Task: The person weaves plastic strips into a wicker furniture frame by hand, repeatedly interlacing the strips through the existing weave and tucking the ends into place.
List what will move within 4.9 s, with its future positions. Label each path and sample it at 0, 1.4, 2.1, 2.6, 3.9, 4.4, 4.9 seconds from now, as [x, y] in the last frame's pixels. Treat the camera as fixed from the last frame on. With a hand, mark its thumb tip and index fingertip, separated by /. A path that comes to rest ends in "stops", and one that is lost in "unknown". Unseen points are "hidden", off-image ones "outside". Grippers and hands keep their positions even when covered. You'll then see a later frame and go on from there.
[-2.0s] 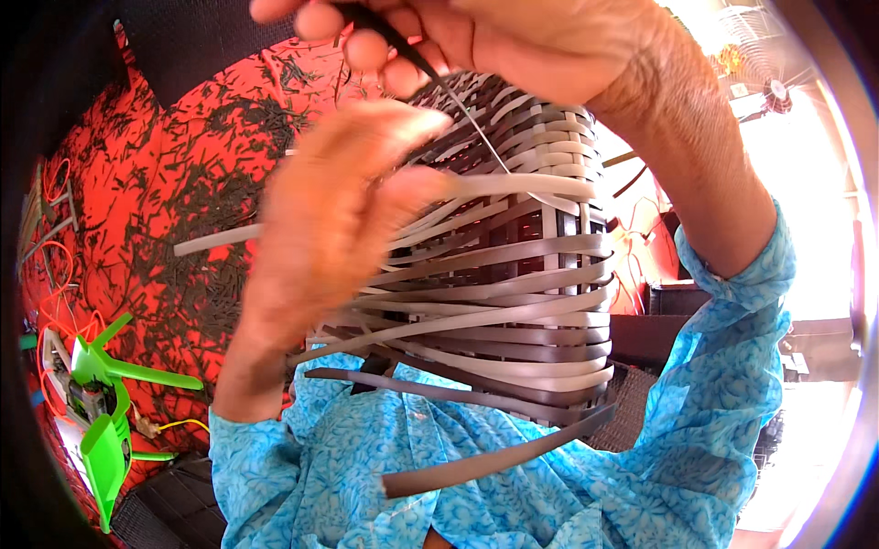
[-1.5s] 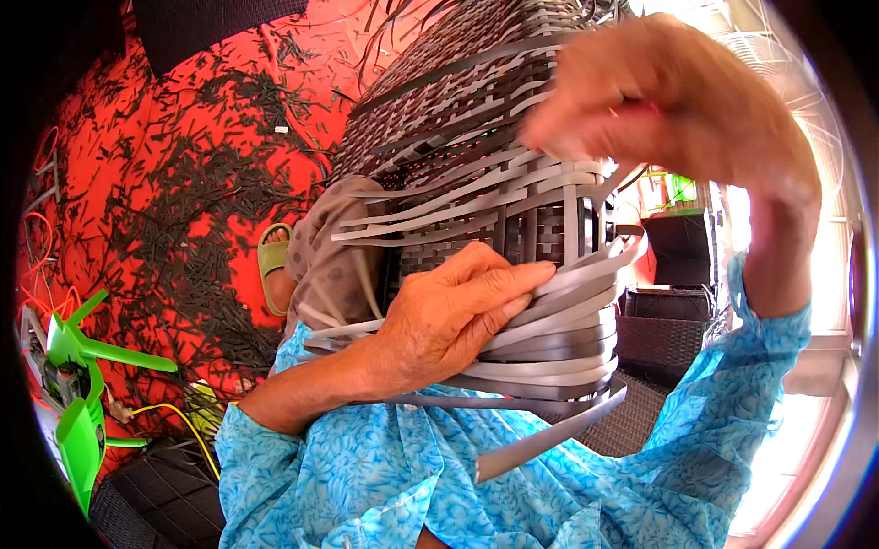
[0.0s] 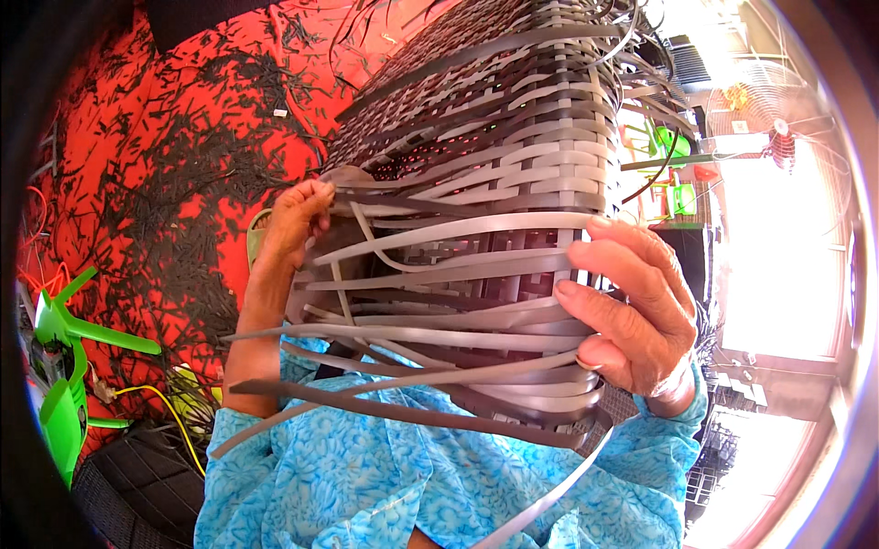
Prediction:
dark brown plastic strip: [439, 209] [566, 216] stops
grey plastic strip: [467, 226] [724, 236] [670, 190] [638, 267] hidden [616, 256] [610, 248]
left hand: [325, 186]/[322, 199] [792, 102]/[818, 113] [577, 301]/[586, 247] [575, 294]/[581, 251] [565, 296]/[583, 252] [562, 240]/[577, 228] [551, 241]/[589, 214]
right hand: [559, 362]/[570, 287] [765, 219]/[729, 199] [756, 185]/[759, 187] [725, 175]/[735, 188] unknown

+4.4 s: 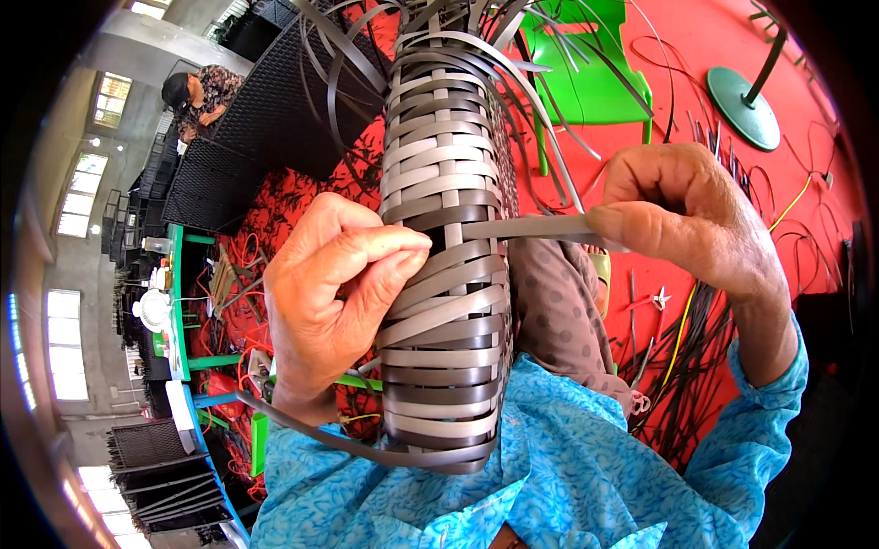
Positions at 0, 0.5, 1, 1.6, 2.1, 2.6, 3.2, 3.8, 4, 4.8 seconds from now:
grey plastic strip: [556, 226] [507, 228] [501, 223] [379, 200] [412, 235] [398, 248] [374, 261] [366, 258] [374, 255] [380, 252]
left hand: [420, 257]/[420, 240] [409, 264]/[407, 225] [417, 261]/[419, 228] [382, 251]/[344, 203] [429, 295]/[441, 288] [443, 287]/[463, 257] [453, 288]/[479, 253] stops
right hand: [601, 223]/[633, 234] [550, 213]/[559, 238] [528, 200]/[540, 208] [388, 230]/[416, 215] [409, 231]/[419, 217] [386, 224]/[401, 212] [361, 232]/[369, 228] [350, 230]/[359, 218] [357, 229]/[371, 215] [363, 218]/[375, 207]

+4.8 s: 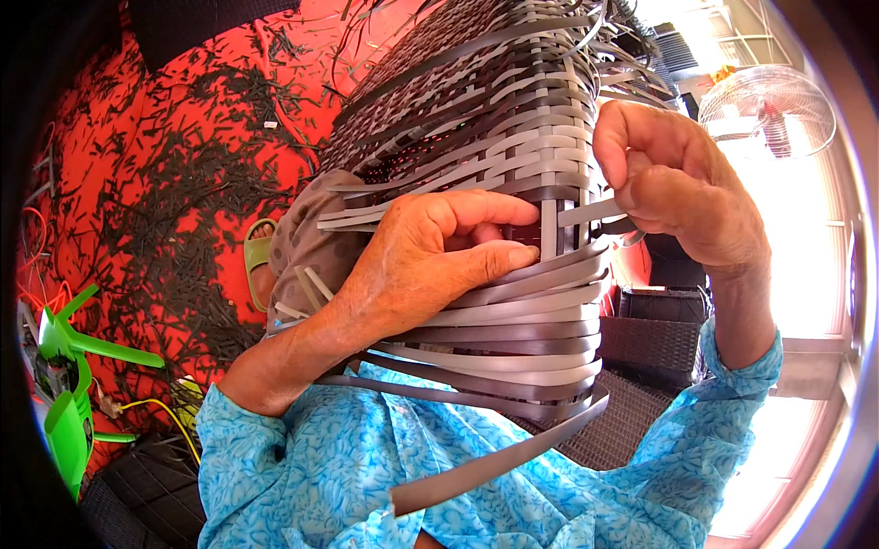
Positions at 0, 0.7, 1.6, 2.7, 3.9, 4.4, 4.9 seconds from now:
grey plastic strip: [591, 213] [563, 222] [533, 153] [526, 226] [480, 238] stops
left hand: [524, 256]/[529, 228] [512, 222]/[507, 226] [488, 267]/[476, 239] [485, 254]/[488, 239] [245, 205]/[246, 196] [434, 261]/[448, 229] [404, 270]/[420, 246]
right hand: [628, 190]/[617, 182] [594, 223]/[592, 189] [507, 181]/[500, 158] [538, 226]/[522, 215] [540, 350]/[532, 294] [653, 265]/[632, 246] [558, 244]/[570, 228]

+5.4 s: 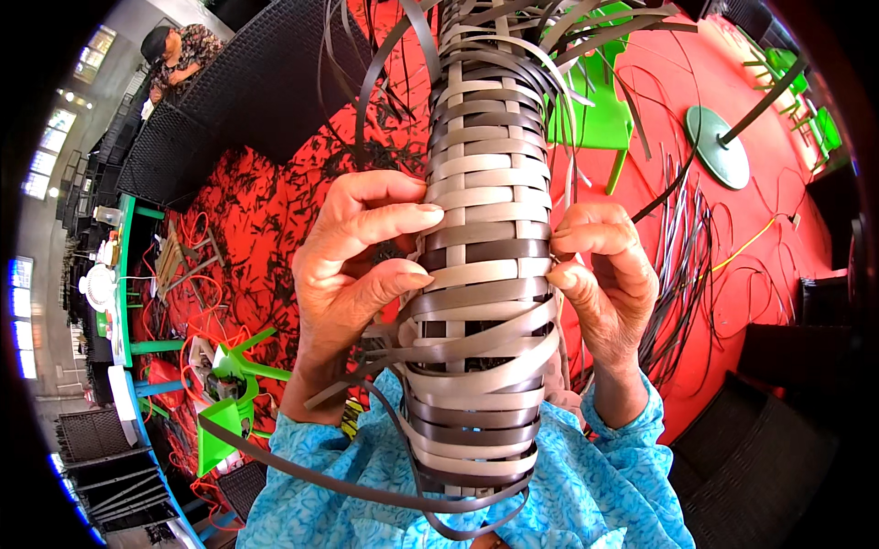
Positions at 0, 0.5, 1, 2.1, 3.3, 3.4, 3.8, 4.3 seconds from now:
grey plastic strip: [481, 294] [481, 294] [481, 294] [481, 293] [540, 156] [511, 106] [565, 105] [704, 364]
left hand: [434, 287]/[428, 212] [438, 291]/[431, 220] [457, 302]/[454, 223] [418, 325]/[408, 290] [468, 359]/[436, 265] [469, 366]/[441, 285] [459, 374]/[452, 309] [456, 371]/[455, 312]
right hand: [536, 281]/[554, 244] [535, 278]/[551, 243] [520, 288]/[540, 216] [551, 300]/[557, 267] [402, 54]/[377, 167] outside/[327, 87] outside outside/[479, 37]

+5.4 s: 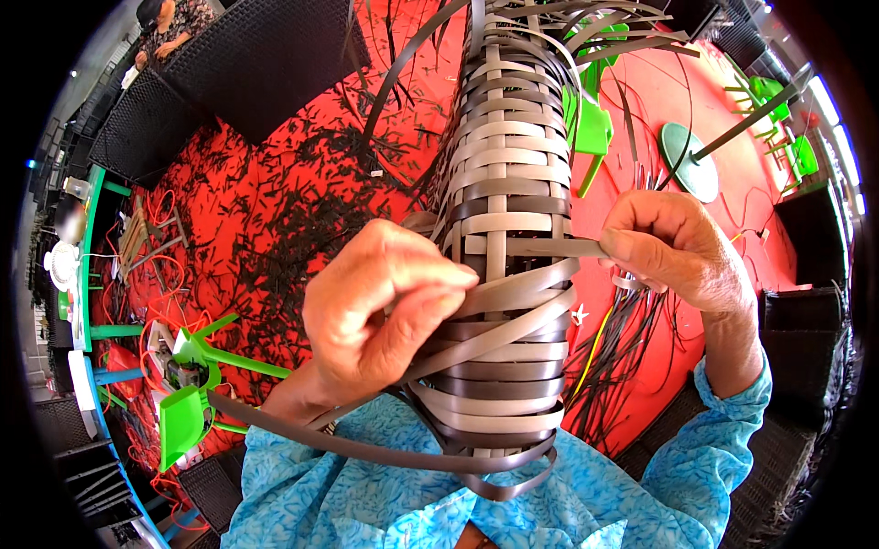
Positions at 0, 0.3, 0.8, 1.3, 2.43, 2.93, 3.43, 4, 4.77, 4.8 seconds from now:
grey plastic strip: [556, 247] [537, 237] [512, 248] [398, 247] [291, 217] [489, 158] [513, 223] [517, 245] [515, 252] [515, 252]
left hand: [459, 294]/[456, 271] [465, 237]/[429, 240] [243, 180]/[233, 169] [246, 204]/[249, 202] [152, 190]/[158, 152] [473, 294]/[495, 280] [503, 302]/[517, 294] [502, 269]/[517, 278] [383, 220]/[384, 219] [385, 219]/[383, 216]
right hand: [605, 239]/[607, 258] [596, 238]/[600, 232] [609, 252]/[613, 182] [556, 249]/[558, 218] [169, 183]/[230, 207] [494, 116]/[506, 94] [570, 253]/[534, 220] [544, 278]/[526, 236] [555, 308]/[544, 264] [555, 307]/[546, 264]

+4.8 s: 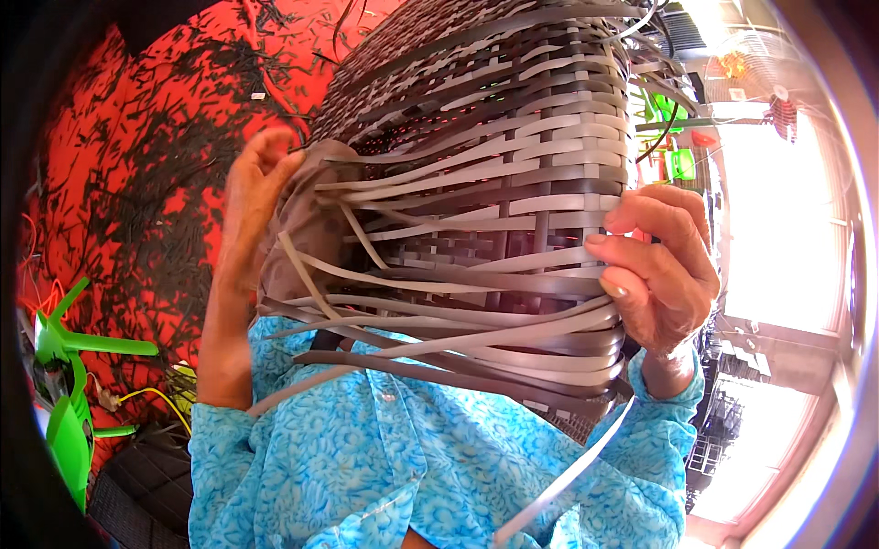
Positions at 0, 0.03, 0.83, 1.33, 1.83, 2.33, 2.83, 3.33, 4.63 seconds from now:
grey plastic strip: [474, 226] [474, 226] [474, 226] [474, 226] [474, 226] [533, 212] [540, 219] [541, 211] [518, 148]
left hand: [303, 145]/[300, 145] [311, 144]/[306, 140] [490, 233]/[490, 218] [493, 254]/[515, 225] [531, 273]/[541, 255] [509, 249]/[531, 221] [510, 228]/[555, 210] [555, 202]/[534, 201] [525, 137]/[522, 156]
right hand: [586, 274]/[601, 237] [587, 274]/[602, 238] [642, 222]/[619, 193] [607, 287]/[611, 245] [616, 301]/[618, 276] [595, 246]/[613, 221] [596, 240]/[607, 227] [596, 232]/[605, 224] [575, 302]/[572, 242]

